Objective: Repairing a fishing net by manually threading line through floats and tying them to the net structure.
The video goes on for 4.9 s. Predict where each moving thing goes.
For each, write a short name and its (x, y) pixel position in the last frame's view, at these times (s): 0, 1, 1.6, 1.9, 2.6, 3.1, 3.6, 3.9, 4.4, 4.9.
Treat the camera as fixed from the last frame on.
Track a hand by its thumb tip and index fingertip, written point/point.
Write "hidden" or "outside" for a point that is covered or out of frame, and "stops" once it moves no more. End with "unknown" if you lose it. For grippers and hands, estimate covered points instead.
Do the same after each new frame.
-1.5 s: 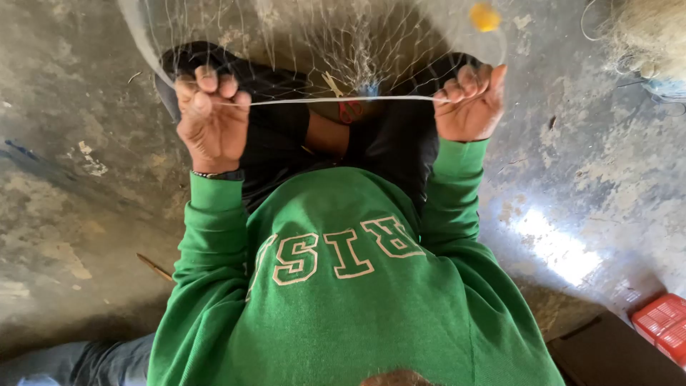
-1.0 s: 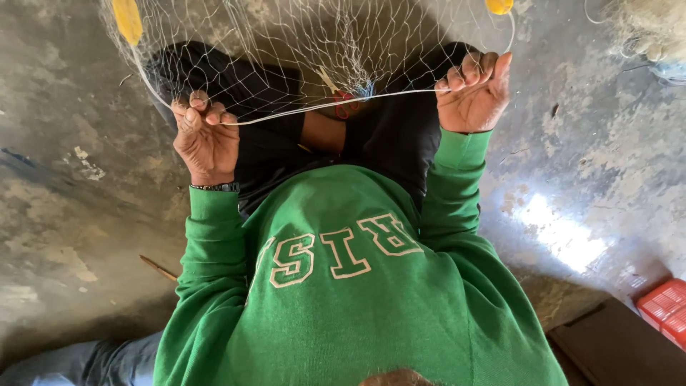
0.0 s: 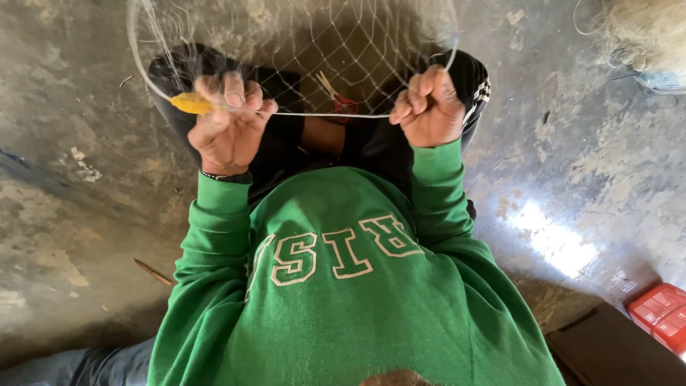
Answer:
fishing net with white line and floats: (300, 56) (332, 66) (360, 97) (347, 102) (307, 93) (313, 95) (334, 101) (340, 108) (341, 113) (338, 114)
red-handled scissors: (337, 98) (337, 98) (337, 98) (337, 98) (337, 98) (351, 136) (369, 181) stops
left hand: (228, 115)/(213, 99) (212, 105)/(224, 120) (340, 138)/(342, 126) (328, 145)/(321, 146) (319, 134)/(300, 143) (327, 146)/(308, 154) (355, 154)/(328, 161) (361, 164)/(336, 165) stops
right hand: (442, 76)/(425, 91) (466, 68)/(451, 80) (417, 115)/(402, 127) (420, 107)/(401, 120) (326, 102)/(335, 87) (340, 106)/(337, 96) (365, 173)/(362, 172) stops

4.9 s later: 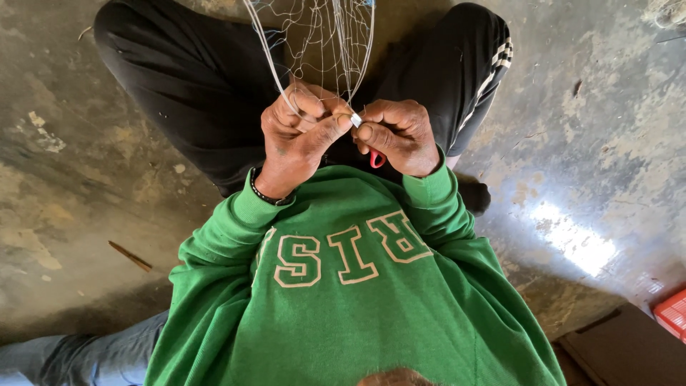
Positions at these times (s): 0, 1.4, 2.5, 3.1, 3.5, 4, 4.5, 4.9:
fishing net with white line and floats: (318, 45) (323, 49) (306, 49) (312, 50) (311, 49) (310, 51) (303, 47) (296, 41)
red-handled scissors: (367, 142) (365, 144) (341, 137) (343, 115) (337, 110) (331, 109) (374, 109) (343, 46)
left hand: (350, 122)/(321, 119) (348, 127)/(318, 129) (305, 102)/(314, 111) (318, 103)/(325, 117) (321, 103)/(326, 118) (314, 108)/(320, 122) (282, 94)/(297, 96) (301, 111)/(291, 97)
right hand: (358, 130)/(357, 137) (354, 132)/(355, 139) (341, 139)/(346, 143) (349, 119)/(355, 134) (343, 116)/(351, 128) (337, 116)/(347, 131) (378, 108)/(372, 119) (343, 43)/(346, 47)

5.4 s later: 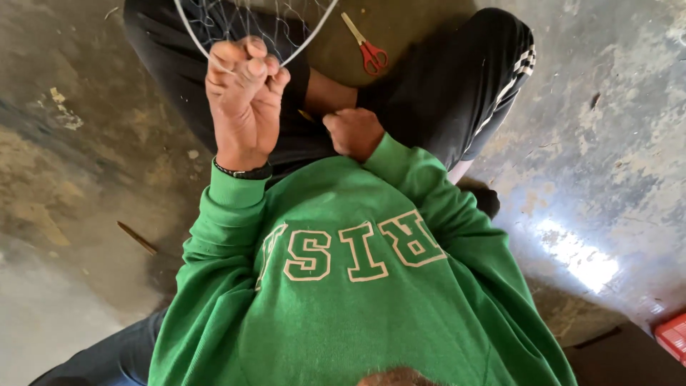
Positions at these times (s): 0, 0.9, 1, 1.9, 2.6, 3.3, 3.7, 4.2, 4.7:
fishing net with white line and floats: (255, 19) (287, 31) (295, 32) (341, 17) (312, 32) (327, 34) (315, 31) (315, 32) (321, 36)
yellow netting needle: (307, 116) (354, 135) (363, 122) (416, 94) hidden hidden (348, 140) (363, 139) (384, 115)
left hand: (262, 64)/(240, 67) (297, 101)/(279, 92) (303, 106)/(288, 99) (357, 95)/(341, 83) (331, 102)/(315, 93) (355, 110)/(345, 110) (327, 101)/(309, 105) (332, 106)/(313, 101) (324, 116)/(323, 101)
right hand: (334, 131)/(334, 131) (349, 127)/(342, 123) (370, 123)/(353, 118) (424, 87)/(393, 73) (333, 127)/(358, 146) (349, 125)/(353, 130) (346, 141)/(358, 144) (360, 141)/(367, 149) (388, 113)/(391, 141)

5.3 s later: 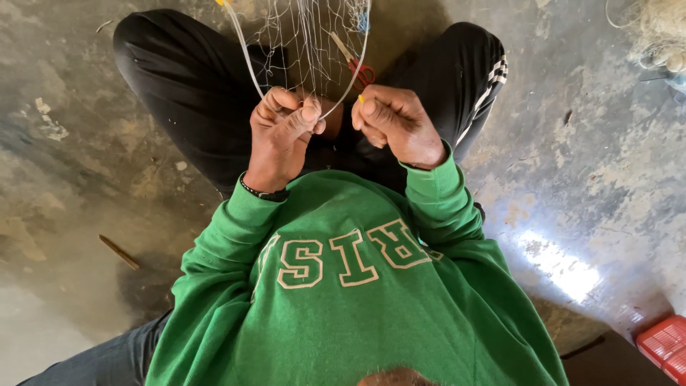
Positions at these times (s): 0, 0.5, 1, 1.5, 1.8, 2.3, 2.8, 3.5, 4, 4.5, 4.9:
yellow netting needle: (361, 101) (395, 63) (364, 104) (370, 123) (415, 104) (557, 92) (368, 113) (370, 118) (367, 124) (372, 125) (403, 119)
left hand: (314, 113)/(297, 108) (314, 108)/(291, 115) (310, 109)/(283, 118) (318, 111)/(291, 121) (316, 113)/(291, 118) (317, 108)/(295, 110) (325, 117)/(300, 110) (329, 115)/(303, 112) (326, 118)/(300, 113) (324, 110)/(295, 119) (319, 110)/(291, 121)
right hand: (365, 100)/(358, 124) (387, 73)/(371, 67) (347, 104)/(342, 91) (333, 108)/(331, 114) (380, 109)/(383, 113) (537, 80)/(524, 78) (333, 111)/(335, 116) (332, 116)/(335, 124) (334, 117)/(337, 125) (335, 118)/(338, 126) (368, 114)/(367, 121)

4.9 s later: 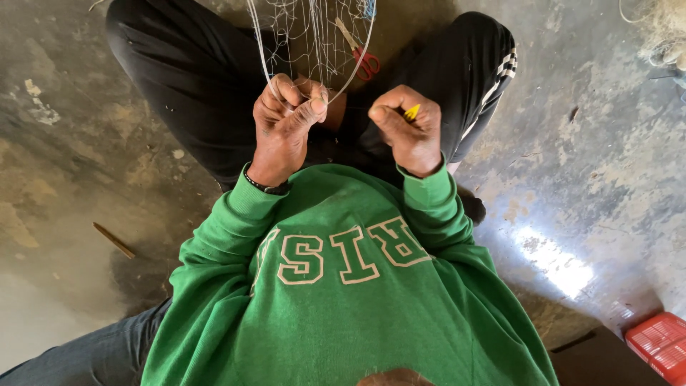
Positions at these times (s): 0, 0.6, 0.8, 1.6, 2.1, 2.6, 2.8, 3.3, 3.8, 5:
fishing net with white line and floats: (314, 43) (305, 45) (303, 45) (247, 23) (242, 23) (300, 54) (305, 58) (321, 50) (300, 55) (301, 53)
yellow netting needle: (411, 113) (454, 109) (467, 105) (471, 78) (520, 67) (343, 114) (328, 116) (303, 138) (364, 108) (414, 130)
left hand: (324, 102)/(295, 112) (315, 98)/(284, 111) (312, 97)/(283, 110) (258, 77)/(227, 98) (257, 75)/(224, 96) (314, 120)/(285, 133) (316, 127)/(293, 139) (322, 129)/(299, 138) (307, 113)/(283, 122) (310, 107)/(285, 113)
right hand: (374, 107)/(373, 114) (420, 101)/(419, 109) (433, 96)/(434, 108) (495, 59)/(472, 61) (566, 65)/(559, 32) (350, 108)/(348, 109) (337, 113)/(331, 113) (315, 128)/(305, 128) (378, 101)/(367, 99) (408, 134)/(407, 113)

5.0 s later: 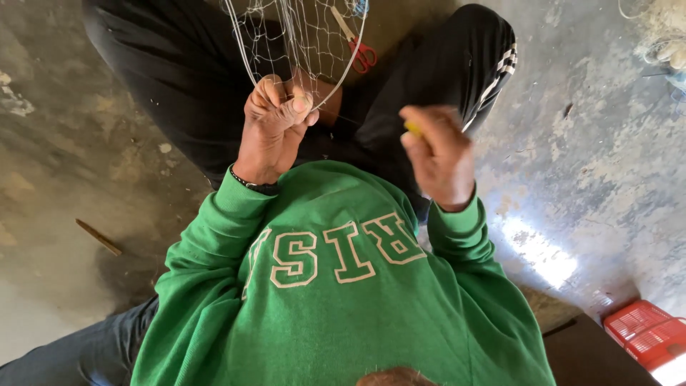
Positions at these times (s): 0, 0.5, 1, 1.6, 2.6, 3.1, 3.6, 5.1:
yellow netting needle: (413, 129) (409, 169) (436, 114) (328, 116) (351, 108) (338, 145) (442, 243) (369, 106)
left hand: (305, 103)/(279, 109) (308, 104)/(280, 111) (311, 109)/(282, 119) (321, 124)/(294, 135) (306, 110)/(278, 116) (306, 104)/(281, 115) (306, 99)/(278, 110) (295, 98)/(267, 117)
right hand: (407, 132)/(406, 111) (400, 170)/(387, 167) (438, 119)/(423, 102) (341, 109)/(338, 112) (361, 99)/(364, 98) (347, 134)/(345, 135) (422, 236)/(405, 216) (366, 122)/(353, 93)

